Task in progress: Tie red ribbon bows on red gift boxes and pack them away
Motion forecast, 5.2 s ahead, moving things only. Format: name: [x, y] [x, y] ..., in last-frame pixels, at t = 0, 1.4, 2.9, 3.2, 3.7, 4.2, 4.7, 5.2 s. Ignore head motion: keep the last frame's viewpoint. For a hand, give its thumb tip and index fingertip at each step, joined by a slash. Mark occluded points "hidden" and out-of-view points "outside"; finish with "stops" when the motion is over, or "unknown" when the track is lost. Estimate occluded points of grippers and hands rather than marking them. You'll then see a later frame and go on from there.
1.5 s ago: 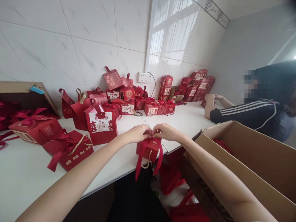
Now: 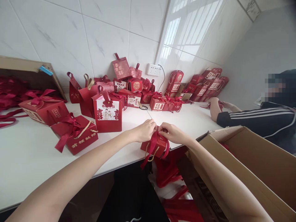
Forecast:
red gift box with gold rope handles: [155, 147] [155, 145] [152, 142] [152, 143] [152, 142] [154, 143] [148, 142] [137, 145]
red satin ribbon: [156, 133] [157, 134] [166, 131] [167, 131] [167, 132] [168, 128] [162, 98] [134, 83]
left hand: [154, 131]/[155, 133] [156, 130]/[155, 132] [127, 107]/[126, 110] [128, 111]/[127, 112] [134, 104]/[134, 101] [153, 79]/[153, 83] [148, 83]/[146, 88] [141, 86]/[138, 86]
right hand: [161, 132]/[160, 134] [160, 133]/[159, 134] [217, 124]/[214, 130] [234, 129]/[244, 128] [229, 132]/[235, 130] [197, 103]/[197, 93] [167, 76]/[166, 70] [135, 87]/[137, 75]

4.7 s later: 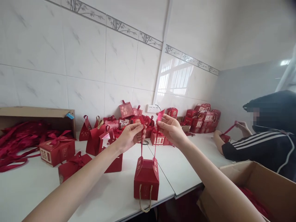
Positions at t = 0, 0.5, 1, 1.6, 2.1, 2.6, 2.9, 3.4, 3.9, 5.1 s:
red gift box with gold rope handles: [147, 180] [136, 183] [138, 182] [138, 181] [141, 182] stops
red satin ribbon: [156, 137] [135, 128] [141, 130] [142, 135] [146, 136] [145, 158] [142, 170] [143, 171] [143, 170] [141, 167]
left hand: [145, 126]/[144, 129] [140, 129]/[138, 129] [143, 126]/[143, 133] [146, 130]/[147, 135] [149, 135]/[148, 139] [115, 149]/[117, 147] [105, 175]/[107, 171] [134, 175]/[126, 186] [131, 174]/[124, 187] [139, 165]/[129, 170]
right hand: [157, 122]/[157, 117] [136, 132]/[138, 122] [140, 130]/[146, 120] [143, 141]/[144, 139] [150, 135]/[143, 137] [176, 150]/[178, 143] [182, 172]/[180, 168] [152, 167]/[153, 177] [153, 169]/[157, 174] [146, 161]/[146, 165]

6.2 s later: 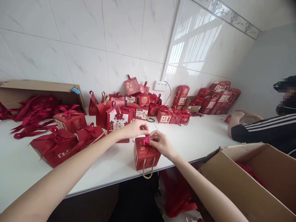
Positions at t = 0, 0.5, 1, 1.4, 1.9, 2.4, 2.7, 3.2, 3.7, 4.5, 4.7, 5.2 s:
red gift box with gold rope handles: [147, 154] [147, 157] [146, 159] [146, 157] [146, 155] [146, 155] [146, 155] [146, 157] [148, 160] stops
red satin ribbon: [147, 140] [146, 139] [147, 144] [147, 142] [146, 144] [146, 146] [145, 145] [146, 148] [148, 149] [153, 151] stops
left hand: [149, 133]/[148, 134] [149, 143]/[149, 147] [145, 138]/[149, 146] [145, 138]/[150, 137] [139, 136]/[140, 144] [138, 147]/[138, 149] [137, 148]/[135, 152] [133, 149]/[129, 155] [133, 151]/[131, 155] [148, 149]/[147, 151] [148, 150]/[148, 152] [150, 147]/[149, 151]
right hand: [147, 140]/[150, 139] [147, 139]/[151, 140] [151, 140]/[152, 142] [150, 145]/[150, 144] [158, 143]/[155, 146] [155, 142]/[159, 155] [150, 146]/[155, 152] [156, 149]/[160, 153] [163, 148]/[165, 152] [143, 142]/[139, 144] [139, 137]/[138, 139] [158, 143]/[165, 153]

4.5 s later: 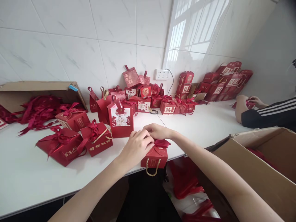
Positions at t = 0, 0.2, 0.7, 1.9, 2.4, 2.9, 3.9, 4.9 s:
red satin ribbon: [158, 144] [158, 143] [158, 144] [153, 140] [154, 141] [157, 142] [156, 139] [158, 140]
left hand: [153, 142]/[152, 144] [153, 143]/[153, 145] [155, 140]/[155, 144] [147, 139]/[142, 141] [146, 137]/[138, 146] [146, 138]/[139, 146] [155, 142]/[155, 143] [158, 141]/[155, 145]
right hand: [147, 135]/[143, 138] [143, 131]/[142, 133] [164, 135]/[171, 145] [159, 140]/[171, 149] [165, 140]/[171, 148] unknown

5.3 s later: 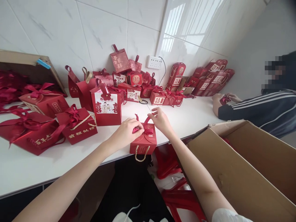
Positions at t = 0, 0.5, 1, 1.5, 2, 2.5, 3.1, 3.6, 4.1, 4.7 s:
red gift box with gold rope handles: [143, 141] [143, 141] [144, 141] [144, 141] [144, 142] [144, 140] [170, 134] [184, 136] [209, 159] [258, 180]
red satin ribbon: [145, 128] [143, 128] [145, 130] [149, 128] [149, 128] [143, 129] [168, 136] [199, 143] [212, 164] [258, 185]
left hand: [144, 130]/[142, 132] [137, 128]/[130, 135] [138, 129]/[128, 135] [146, 129]/[144, 130] [147, 129]/[148, 128] [126, 142]/[130, 127] [152, 140]/[155, 120] [172, 126]/[172, 114] unknown
right hand: [150, 114]/[152, 115] [148, 129]/[155, 136] [153, 130]/[158, 135] [155, 120]/[156, 126] [145, 124]/[148, 127] [153, 155]/[155, 125] [183, 123]/[164, 131] [187, 214]/[190, 157] [229, 190]/[223, 148] [246, 200]/[289, 177]

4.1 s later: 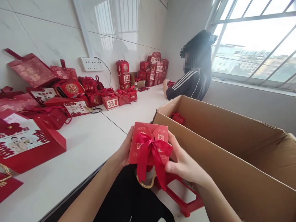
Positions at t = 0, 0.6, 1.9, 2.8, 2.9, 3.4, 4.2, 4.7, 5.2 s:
red gift box with gold rope handles: [149, 146] [182, 141] [218, 127] hidden hidden hidden hidden hidden hidden
red satin ribbon: [152, 148] [183, 145] [227, 119] hidden hidden hidden hidden hidden hidden
red gift box with white label and bow: [111, 101] [111, 101] [111, 101] [111, 101] [111, 101] [107, 102] [68, 162] [83, 166] [86, 157]
right hand: [161, 165]/[160, 129] [182, 159]/[196, 129] [223, 128]/[227, 123] unknown

